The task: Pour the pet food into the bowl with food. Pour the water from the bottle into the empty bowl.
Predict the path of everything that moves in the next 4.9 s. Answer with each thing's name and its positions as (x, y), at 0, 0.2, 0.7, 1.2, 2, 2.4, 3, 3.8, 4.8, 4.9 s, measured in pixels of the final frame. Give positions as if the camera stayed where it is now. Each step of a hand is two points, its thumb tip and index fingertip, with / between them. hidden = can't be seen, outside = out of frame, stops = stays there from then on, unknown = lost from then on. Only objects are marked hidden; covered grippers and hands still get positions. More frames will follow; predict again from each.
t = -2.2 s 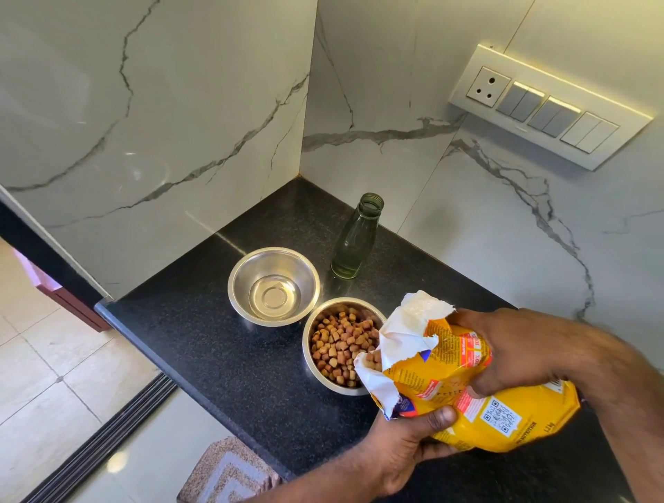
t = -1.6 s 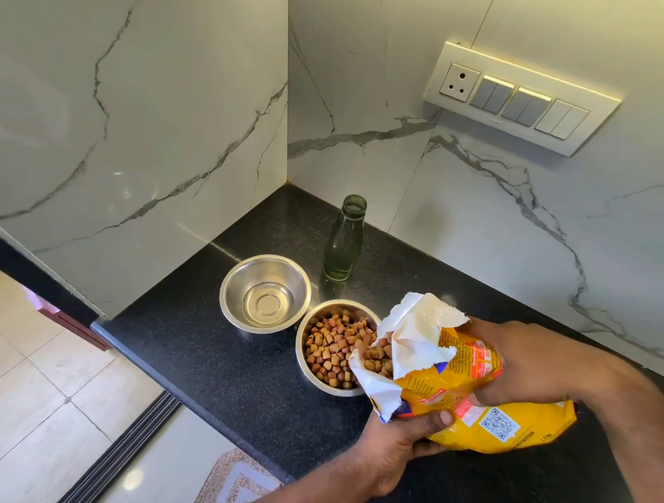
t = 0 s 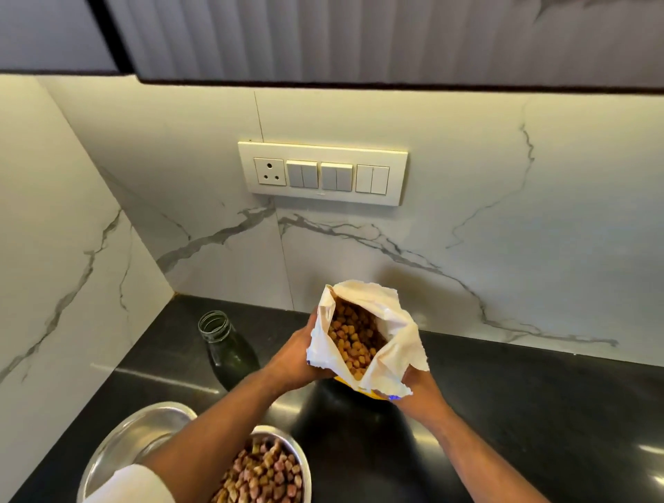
yellow pet food bag: (365, 347) (362, 349) (361, 349) (357, 363) (341, 357) stops
green glass bottle: (229, 355) (229, 355) (229, 355) (229, 355) (229, 355) (230, 360) (219, 380) (215, 398) (227, 380) (227, 378)
left hand: (361, 358)/(334, 321) (356, 367)/(335, 318) (338, 379)/(319, 310) (315, 399)/(290, 319) (175, 438)/(154, 373) (167, 419)/(148, 365) (130, 455)/(111, 397) outside/(73, 454) outside/(86, 449) outside/(85, 448)
right hand: (364, 391)/(378, 357) (360, 381)/(377, 354) (365, 387)/(383, 345) (358, 412)/(415, 326) (195, 402)/(242, 331) (197, 383)/(232, 336) (196, 423)/(210, 357) (205, 430)/(186, 375) (229, 410)/(192, 367) (228, 408)/(192, 365)

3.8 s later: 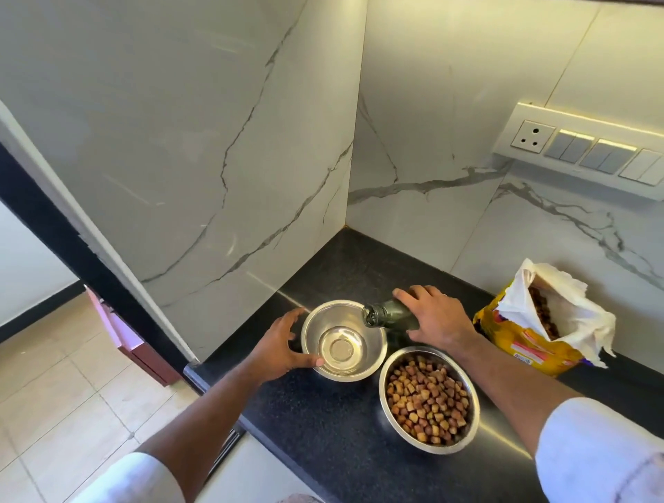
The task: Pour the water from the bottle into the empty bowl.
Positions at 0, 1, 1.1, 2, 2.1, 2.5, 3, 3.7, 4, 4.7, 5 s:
green glass bottle: (405, 313) (413, 304) (413, 303) (419, 296) (420, 296) (422, 292) (424, 288) (426, 285) (427, 284) (427, 279) (427, 278)
right hand: (401, 333)/(394, 286) (416, 327)/(397, 282) (416, 325)/(397, 281) (421, 318)/(403, 275) (421, 318)/(404, 274) (424, 315)/(407, 270) (428, 312)/(409, 267) (431, 311)/(412, 265) (432, 309)/(413, 264) (434, 302)/(415, 260) (434, 303)/(414, 260)

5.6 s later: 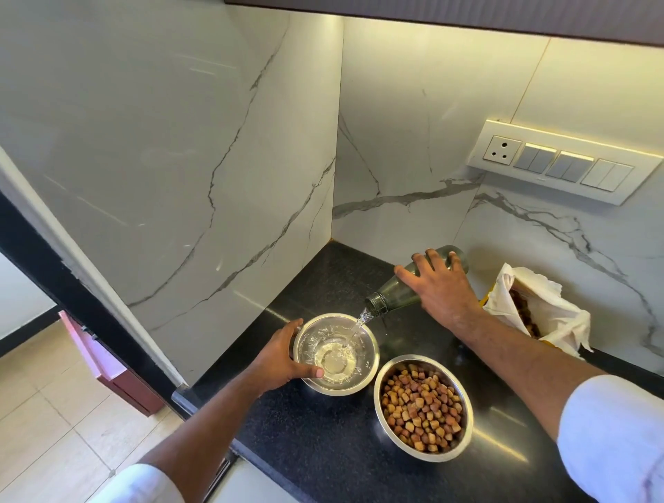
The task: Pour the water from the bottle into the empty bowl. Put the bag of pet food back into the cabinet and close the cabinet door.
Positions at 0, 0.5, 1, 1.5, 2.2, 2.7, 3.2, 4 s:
green glass bottle: (414, 282) (413, 281) (412, 283) (400, 311) (412, 285) stops
left hand: (328, 374)/(302, 323) (328, 373)/(304, 322) (328, 374)/(303, 322) (327, 363)/(303, 317) (348, 282)/(335, 260) (367, 280)/(355, 258) (380, 257)/(367, 232) (435, 62)/(407, 22)
right hand: (423, 308)/(401, 265) (424, 308)/(401, 266) (422, 310)/(400, 267) (390, 333)/(403, 287) (392, 289)/(419, 268) (391, 295)/(424, 274) (412, 262)/(457, 240) outside

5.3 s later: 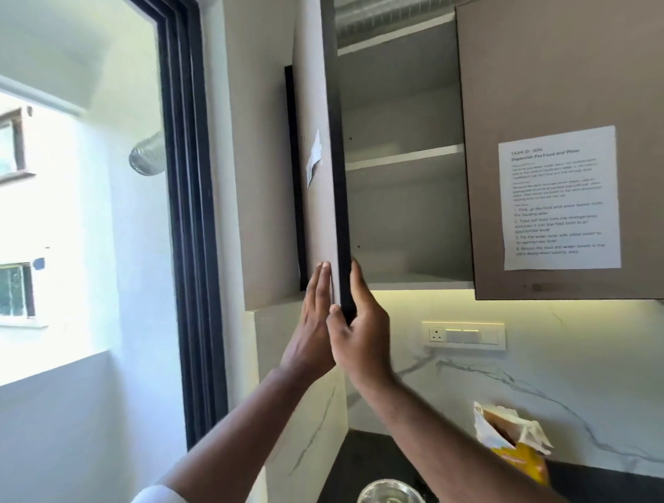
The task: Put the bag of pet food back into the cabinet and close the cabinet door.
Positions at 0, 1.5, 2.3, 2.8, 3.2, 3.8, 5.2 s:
yellow pet food bag: (514, 446) (514, 446) (514, 446) (509, 444) (509, 446) (493, 392) (427, 241)
brown cabinet door labeled WS 19: (316, 135) (256, 194) stops
left hand: (352, 316)/(324, 268) (438, 374)/(405, 351) (487, 464)/(462, 433) (493, 472)/(484, 433) (497, 465)/(487, 442) (483, 403)/(468, 390) (415, 246)/(414, 254)
right hand: (338, 304)/(358, 259) (443, 373)/(456, 351) (521, 474)/(529, 462) (509, 459)/(523, 449) (513, 454)/(522, 449) (507, 408)/(508, 401) (416, 250)/(427, 245)

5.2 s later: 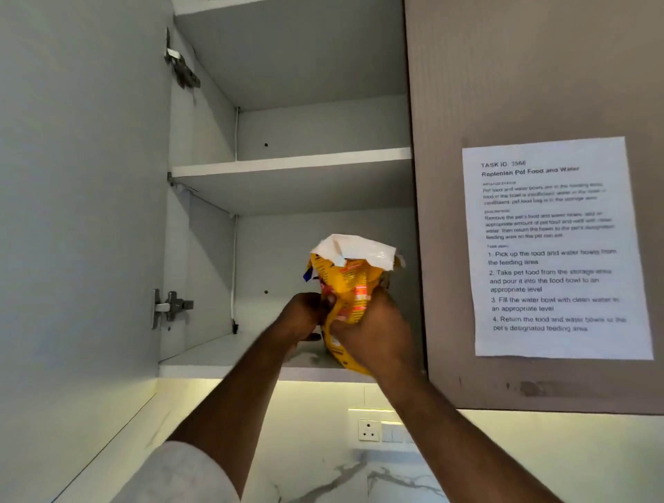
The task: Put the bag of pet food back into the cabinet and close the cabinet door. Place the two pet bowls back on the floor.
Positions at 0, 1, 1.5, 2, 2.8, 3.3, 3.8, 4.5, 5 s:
yellow pet food bag: (353, 296) (344, 290) (344, 308) (344, 308) hidden hidden hidden hidden hidden
brown cabinet door labeled WS 19: (78, 197) (78, 197) (78, 197) (121, 118) (238, 150) (281, 177) (276, 186) (270, 311) (270, 311)
left hand: (337, 300)/(336, 312) (307, 283)/(280, 267) (274, 298)/(218, 247) unknown
right hand: (333, 312)/(353, 302) (313, 314)/(369, 272) (288, 311)/(364, 242) outside/(123, 129) (265, 329)/(290, 215) (355, 346)/(382, 286) (360, 344)/(384, 291) outside outside

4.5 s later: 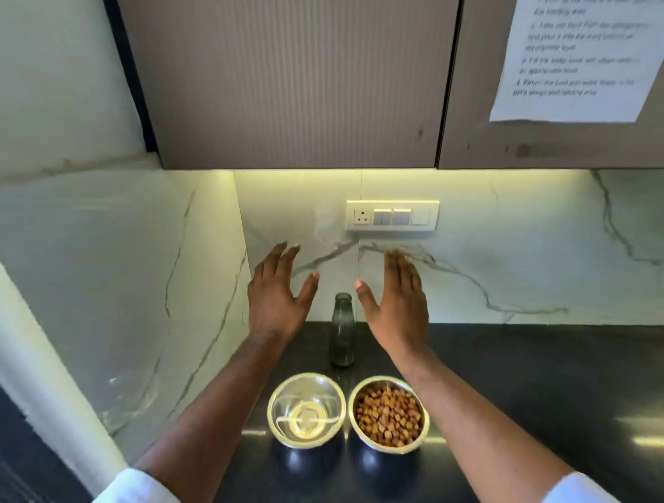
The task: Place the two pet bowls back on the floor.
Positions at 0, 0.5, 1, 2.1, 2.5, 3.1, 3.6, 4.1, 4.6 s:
steel water bowl: (306, 411) (306, 411) (310, 408) outside outside outside outside outside outside
steel bowl of kibble: (388, 415) (388, 415) (386, 411) (325, 457) outside outside outside outside outside
left hand: (315, 272)/(295, 244) (287, 408)/(272, 389) (275, 416)/(277, 414) outside outside unknown
right hand: (360, 282)/(392, 250) (397, 401)/(422, 392) (418, 427)/(417, 418) (363, 452)/(353, 443) outside outside outside outside outside

